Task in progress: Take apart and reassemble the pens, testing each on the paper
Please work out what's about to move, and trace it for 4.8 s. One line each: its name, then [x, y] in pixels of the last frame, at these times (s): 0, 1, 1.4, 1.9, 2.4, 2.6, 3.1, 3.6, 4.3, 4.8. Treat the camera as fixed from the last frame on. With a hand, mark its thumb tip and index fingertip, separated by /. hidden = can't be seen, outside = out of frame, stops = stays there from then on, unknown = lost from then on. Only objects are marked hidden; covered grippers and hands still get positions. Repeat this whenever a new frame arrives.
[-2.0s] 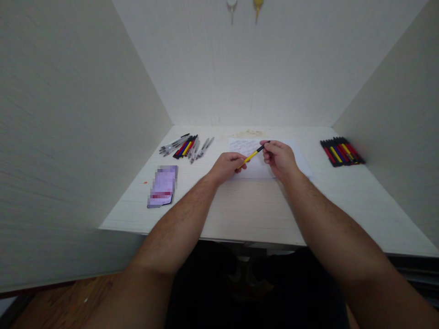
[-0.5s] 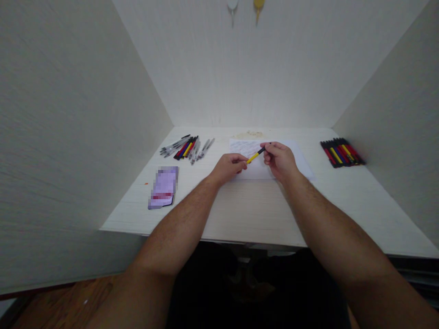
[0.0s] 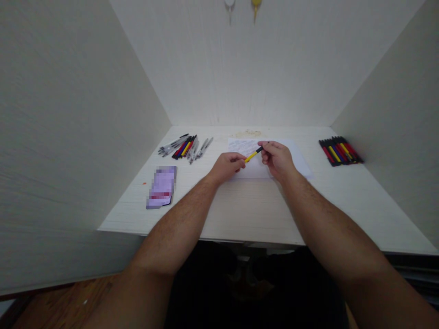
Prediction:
yellow pen with black grip: [253, 154] [253, 155] [253, 155] [253, 154] [264, 144] stops
right hand: [260, 142]/[261, 146] [261, 143]/[260, 146] [261, 142]/[260, 146] [258, 143]/[259, 149] [276, 136]/[272, 138] [274, 135]/[272, 138] [272, 135]/[269, 139] [272, 135]/[269, 139] [274, 135]/[271, 138] [271, 137]/[268, 140]

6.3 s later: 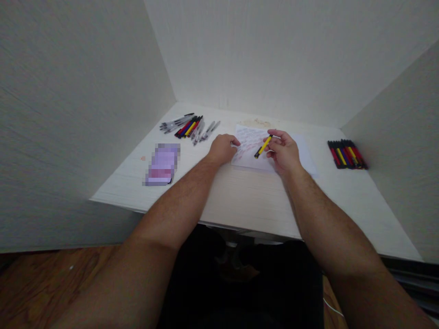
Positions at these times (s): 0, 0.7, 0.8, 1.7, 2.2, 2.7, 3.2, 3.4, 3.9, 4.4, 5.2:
right hand: [268, 141]/[269, 132] [255, 142]/[256, 145] [253, 146]/[254, 147] [251, 151]/[250, 151] stops

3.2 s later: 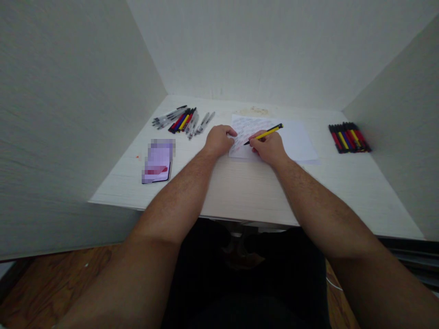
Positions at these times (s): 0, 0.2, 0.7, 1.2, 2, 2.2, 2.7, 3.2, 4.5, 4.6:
left hand: [230, 141]/[236, 136] [231, 141]/[235, 136] [231, 141]/[236, 136] [231, 142]/[236, 136] [231, 141]/[236, 136] [231, 141]/[236, 136] [231, 141]/[236, 136] [231, 141]/[235, 137] [251, 141]/[251, 141] [250, 142]/[250, 143]
right hand: [252, 140]/[250, 140] [252, 139]/[251, 140] [249, 142]/[248, 142] [252, 141]/[250, 141] [251, 141]/[250, 141] [250, 142]/[248, 142] [255, 136]/[253, 135] [267, 131]/[264, 125] [265, 124]/[268, 122] [265, 124]/[268, 122]

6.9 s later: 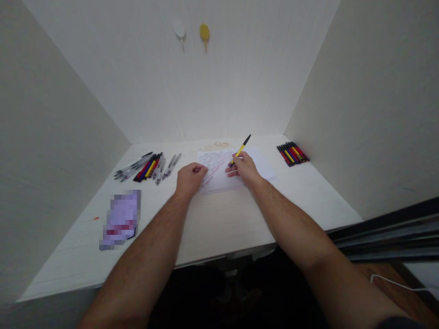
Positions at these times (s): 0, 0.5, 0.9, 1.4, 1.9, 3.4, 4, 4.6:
yellow pen with black grip: [241, 150] [256, 138] [283, 142] [294, 150] [294, 152] stops
right hand: [232, 158]/[234, 156] [247, 153]/[249, 151] [287, 153]/[287, 153] [299, 159]/[300, 159] [299, 160]/[299, 159] [308, 150]/[305, 152] [235, 163]/[233, 165] [235, 166]/[234, 166]

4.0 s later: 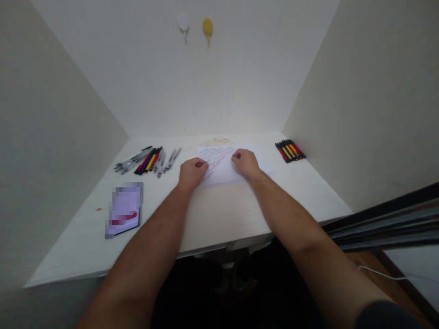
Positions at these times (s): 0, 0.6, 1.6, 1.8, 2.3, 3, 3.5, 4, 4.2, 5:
yellow pen with black grip: [151, 162] [151, 162] [151, 162] [151, 162] [156, 158] [222, 159] [224, 162] stops
left hand: [208, 165]/[209, 165] [209, 167]/[209, 168] [153, 165]/[147, 164] [154, 167]/[146, 166] [153, 165]/[146, 164] [213, 167]/[214, 169] [218, 172]/[216, 166] [216, 173]/[215, 169] [216, 172]/[216, 169] [216, 169]/[217, 169]
right hand: [236, 158]/[234, 160] [236, 161]/[235, 161] [235, 161]/[233, 162] [235, 161]/[233, 162] [235, 161]/[234, 162] [232, 150]/[232, 155] [233, 147]/[236, 155] stops

